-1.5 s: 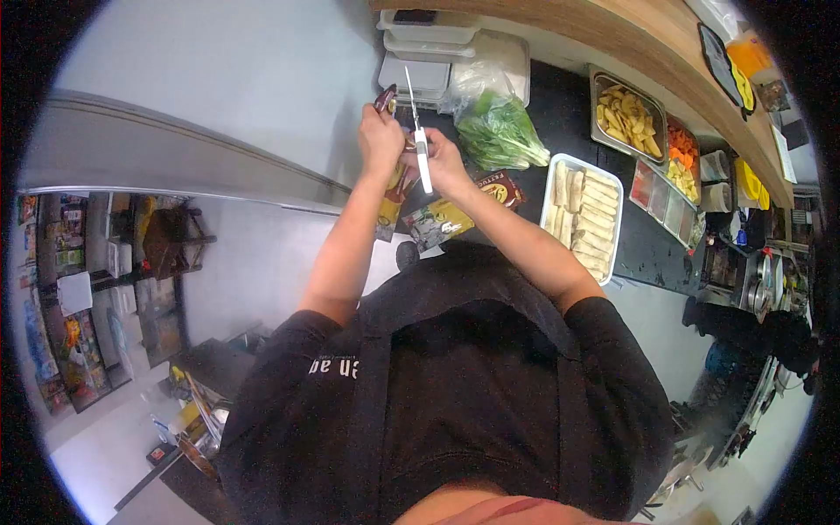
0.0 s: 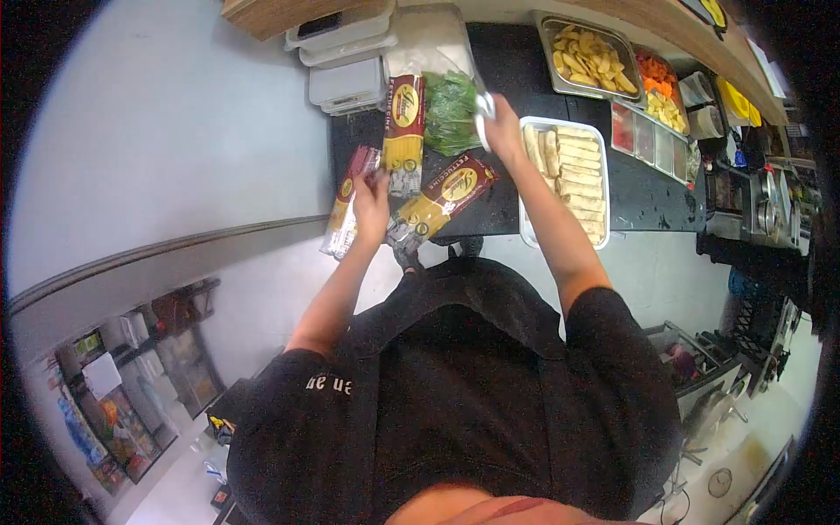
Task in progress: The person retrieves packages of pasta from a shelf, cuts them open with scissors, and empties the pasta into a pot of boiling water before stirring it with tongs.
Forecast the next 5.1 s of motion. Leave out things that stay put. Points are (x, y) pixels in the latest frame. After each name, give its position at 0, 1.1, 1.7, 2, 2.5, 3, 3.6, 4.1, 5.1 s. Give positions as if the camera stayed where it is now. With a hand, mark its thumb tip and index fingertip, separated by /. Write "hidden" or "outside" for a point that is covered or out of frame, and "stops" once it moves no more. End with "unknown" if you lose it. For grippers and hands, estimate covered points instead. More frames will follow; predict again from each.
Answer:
white-handled scissors: (482, 113) (492, 150) (484, 164) (497, 162) (493, 160) (570, 224) (560, 206) (553, 197) (511, 177)
maroon and yellow fettuccine package: (441, 201) (443, 210) (436, 190) (441, 189) (446, 203) (459, 205) (467, 184) stops
maroon and yellow fettuccine package: (350, 201) (353, 225) stops
left hand: (385, 180)/(376, 172) (398, 187)/(393, 167) (425, 192)/(425, 174) (424, 183)/(423, 173) (439, 189)/(458, 177) (451, 193)/(480, 188) (469, 164)/(489, 160) (474, 164)/(497, 165) (469, 156)/(486, 154)
right hand: (474, 116)/(483, 105) (471, 166)/(480, 146) (464, 176)/(479, 146) (490, 182)/(508, 150) (477, 179)/(497, 143) (564, 255)/(572, 207) (557, 248)/(584, 187) (548, 239)/(568, 181) (498, 210)/(537, 175)

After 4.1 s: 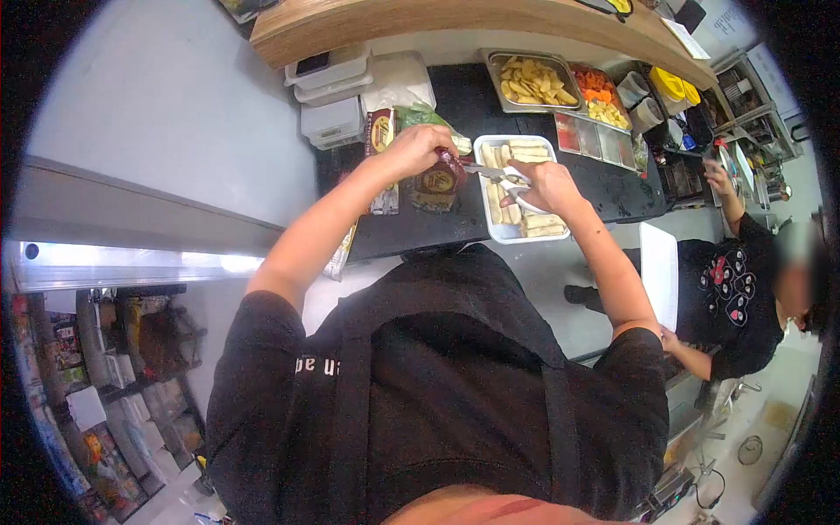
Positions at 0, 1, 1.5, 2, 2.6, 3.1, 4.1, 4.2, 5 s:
white-handled scissors: (505, 179) (468, 165) (466, 164) (464, 175) (457, 210) stops
maroon and yellow fettuccine package: (437, 181) (433, 178) (428, 173) (423, 176) (406, 235) (411, 502) outside outside outside
maroon strips of wrapper: hidden hidden (395, 134) (378, 135) (423, 154) outside outside outside (389, 352)
left hand: (436, 155)/(454, 152) (432, 148)/(445, 144) (403, 137)/(398, 124) (383, 131)/(389, 131) (431, 162)/(427, 181) outside outside outside (392, 357)/(392, 353)
right hand: (506, 208)/(514, 162) (460, 187)/(487, 159) (458, 184)/(482, 165) (448, 180)/(459, 181) (442, 236)/(424, 235) (407, 515)/(418, 505) outside outside outside

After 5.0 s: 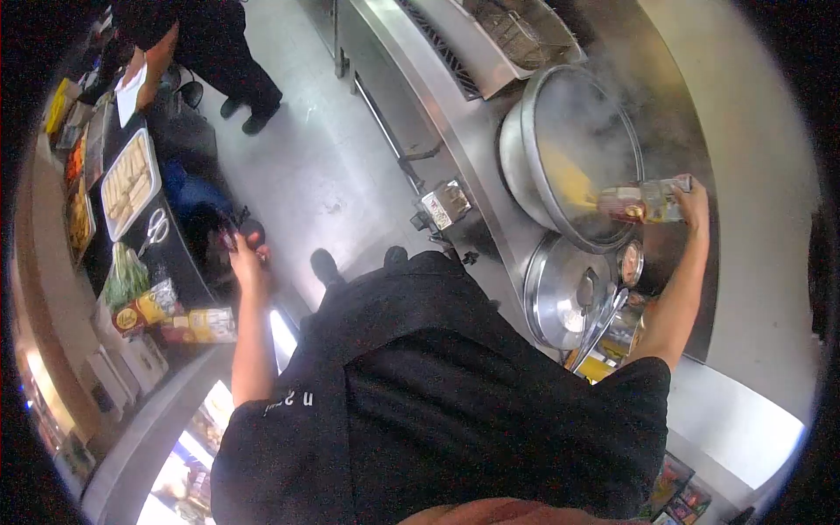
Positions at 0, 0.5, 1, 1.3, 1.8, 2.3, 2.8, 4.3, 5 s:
maroon and yellow fettuccine package: (643, 202) (669, 164) (676, 168) (647, 118) (241, 214) hidden hidden hidden hidden
maroon and yellow fettuccine package: (144, 308) (144, 308) (144, 308) (144, 308) (144, 308) (144, 308) (131, 306) (589, 163) (666, 168)
maroon strips of wrapper: (239, 239) (230, 241) (216, 237) hidden hidden hidden hidden hidden hidden
left hand: (239, 233)/(244, 234) (239, 239)/(244, 242) (203, 236)/(213, 233) (234, 222)/(240, 221) (188, 300)/(166, 315) (135, 306)/(143, 344) (127, 300)/(131, 319) (540, 208)/(556, 157) (184, 294)/(170, 309)
right hand: (674, 185)/(678, 180) (701, 152)/(704, 133) (708, 163)/(720, 154) (688, 147)/(703, 143) (263, 188)/(264, 179) (198, 241)/(203, 217) (184, 273)/(176, 238) (627, 174)/(620, 159) (677, 202)/(672, 174)

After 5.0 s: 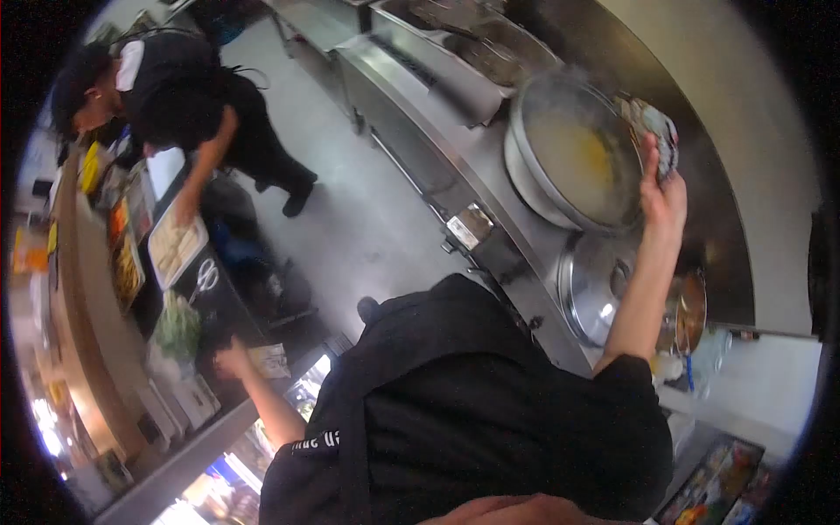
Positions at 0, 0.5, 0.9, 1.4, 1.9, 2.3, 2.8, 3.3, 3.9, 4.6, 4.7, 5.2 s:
maroon and yellow fettuccine package: (646, 129) (437, 155) (302, 276) (257, 286) hidden hidden hidden hidden hidden hidden hidden hidden
maroon and yellow fettuccine package: (256, 361) (250, 362) (247, 359) (235, 342) (310, 215) (597, 190) (694, 170) (637, 136) (494, 201) (498, 218) (499, 220) (527, 193)
left hand: (235, 332)/(221, 346) (232, 345)/(230, 374) (233, 350)/(231, 382) (225, 332)/(216, 350) (291, 197)/(277, 192) (601, 151)/(596, 137) (714, 131)/(707, 119) (700, 142)/(688, 108) (519, 183)/(503, 169) (529, 214)/(518, 194) (530, 216)/(519, 196) (559, 168)/(542, 149)
right hand: (663, 154)/(650, 131) (444, 218)/(441, 201) (323, 279)/(314, 276) (263, 295)/(254, 285) (368, 262)/(365, 230) (636, 250)/(649, 233) (719, 218)/(723, 210) (656, 216)/(657, 204) (514, 256)/(503, 239) (508, 267)/(502, 250) (509, 268)/(502, 252) (544, 266)/(541, 236)

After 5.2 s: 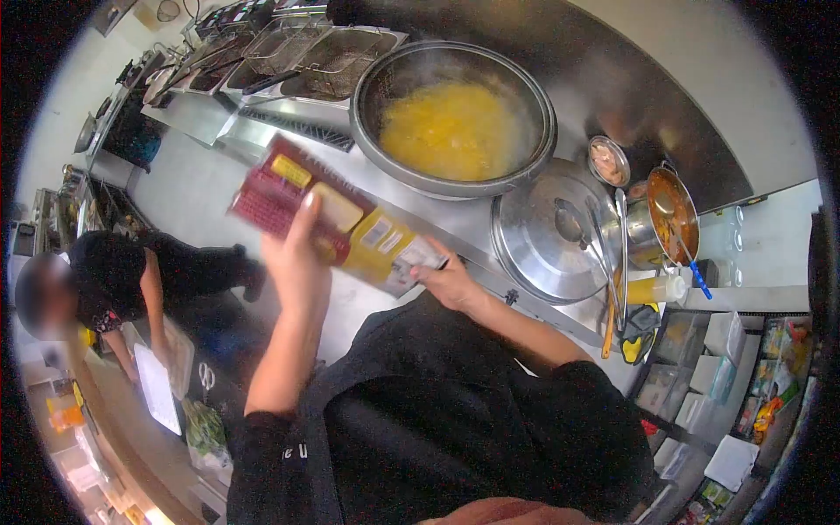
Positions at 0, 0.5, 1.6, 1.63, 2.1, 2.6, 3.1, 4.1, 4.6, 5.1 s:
maroon and yellow fettuccine package: (339, 220) (496, 135) (522, 97) (526, 87) (529, 20) (483, 55) (221, 268) (258, 362) hidden hidden
left hand: (311, 200)/(301, 186) (462, 105)/(462, 106) (187, 282)/(188, 269) (186, 284)/(187, 270) (185, 291)/(183, 276) (239, 277)/(234, 260) (246, 287)/(248, 262) (263, 362)/(266, 365) (256, 338)/(260, 341) (278, 333)/(276, 336)
right hand: (410, 273)/(404, 240) (543, 160)/(546, 135) (535, 39)/(531, 35) (535, 33)/(531, 29) outside (502, 36)/(510, 15) (297, 318)/(263, 315) (430, 332)/(432, 323) (600, 283)/(619, 278) (612, 271)/(620, 265)

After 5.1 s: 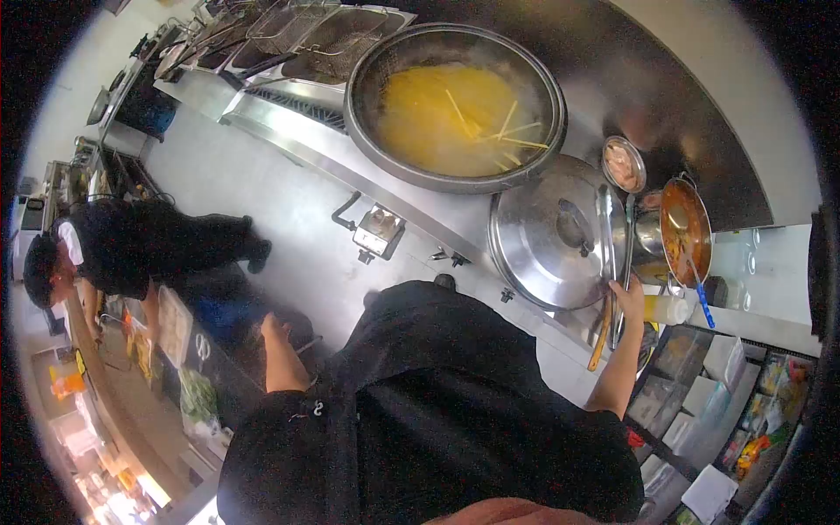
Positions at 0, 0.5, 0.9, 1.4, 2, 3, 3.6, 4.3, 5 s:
long metal tongs: (617, 256) (645, 197) (528, 123) (540, 79) (510, 117) (530, 74) (544, 143) (551, 75) (544, 125)
left hand: (270, 311)/(269, 313) (275, 291)/(278, 291) (274, 314)/(275, 313) (274, 347)/(278, 347) (282, 335)/(284, 339) (282, 363)/(281, 365) (279, 336)/(280, 338) (276, 341)/(278, 341) (277, 329)/(277, 331)
right hand: (612, 283)/(622, 277) (649, 257)/(659, 238) (523, 129)/(527, 120) (528, 80)/(536, 68) (492, 121)/(505, 112) (512, 78)/(521, 72) (524, 144)/(541, 140) (532, 78)/(546, 72) (529, 123)/(542, 124)

